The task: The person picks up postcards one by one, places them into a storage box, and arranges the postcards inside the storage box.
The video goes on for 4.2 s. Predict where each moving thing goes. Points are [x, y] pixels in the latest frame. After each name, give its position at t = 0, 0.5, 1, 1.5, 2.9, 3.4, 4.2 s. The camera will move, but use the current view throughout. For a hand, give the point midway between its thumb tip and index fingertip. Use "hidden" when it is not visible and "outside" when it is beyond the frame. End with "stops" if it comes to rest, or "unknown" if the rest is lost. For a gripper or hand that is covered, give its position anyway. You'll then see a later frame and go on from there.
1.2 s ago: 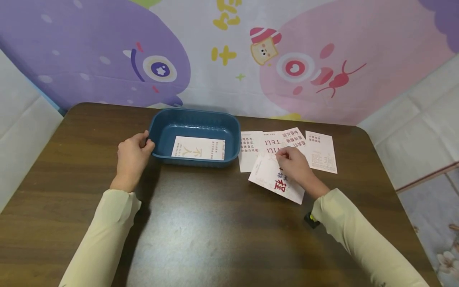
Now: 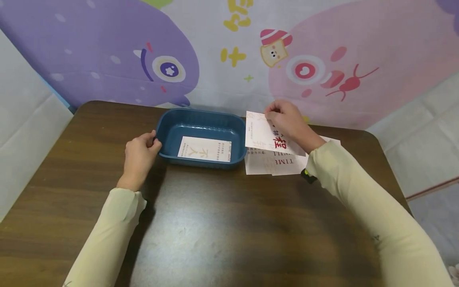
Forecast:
white postcard with large red calligraphy: [275, 134] [268, 130] [263, 128] [258, 128] [245, 126] [240, 126] [228, 125]
right hand: [262, 115] [255, 112] [251, 110] [245, 110] [233, 108] [227, 108] [217, 107]

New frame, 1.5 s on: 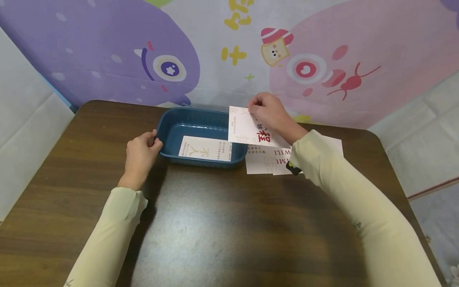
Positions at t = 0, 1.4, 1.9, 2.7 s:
white postcard with large red calligraphy: [259, 127] [245, 126] [240, 125] [228, 124]
right hand: [246, 109] [233, 108] [228, 107] [218, 106]

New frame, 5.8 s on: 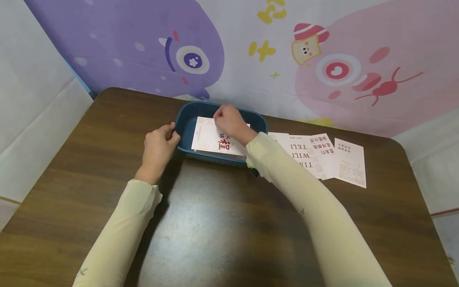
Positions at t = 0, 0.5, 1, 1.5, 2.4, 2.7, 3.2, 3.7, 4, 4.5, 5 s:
white postcard with large red calligraphy: [221, 136] [219, 141] [219, 144] stops
right hand: [214, 118] [213, 125] [212, 130] [213, 133] [212, 134] [214, 131] [232, 126] [255, 122] [272, 122] [304, 128] [337, 135]

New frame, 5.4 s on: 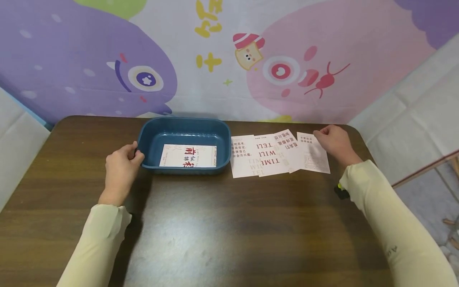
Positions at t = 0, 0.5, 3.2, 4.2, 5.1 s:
white postcard with two short lines of red text: [313, 152] [313, 152] hidden [301, 149] [280, 145]
right hand: [311, 134] [320, 147] unknown

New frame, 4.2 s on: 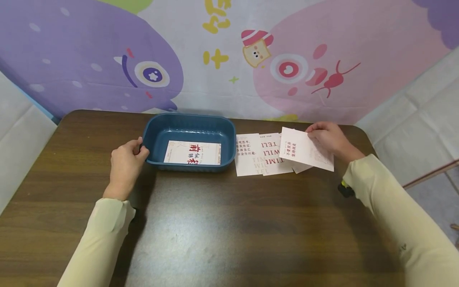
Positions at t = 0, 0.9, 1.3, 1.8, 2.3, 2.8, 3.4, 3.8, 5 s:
white postcard with two short lines of red text: [307, 149] [286, 144] [278, 142] [268, 139] [261, 137] [251, 136] [242, 136] [238, 135] [225, 134]
right hand: [302, 133] [280, 129] [272, 126] [264, 125] [256, 123] [248, 121] [239, 121] [236, 121] [223, 120]

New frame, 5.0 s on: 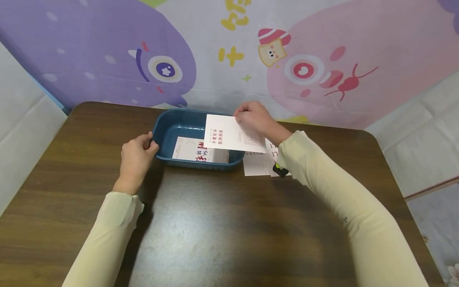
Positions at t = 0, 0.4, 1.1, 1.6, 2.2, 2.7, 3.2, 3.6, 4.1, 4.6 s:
white postcard with two short lines of red text: [235, 133] [230, 133] [225, 134] [220, 134] [216, 134] [211, 134] [207, 134] [205, 135] [201, 136] [198, 140]
right hand: [234, 119] [229, 119] [224, 118] [219, 118] [215, 119] [212, 119] [209, 119] [206, 120] [203, 121] [200, 124]

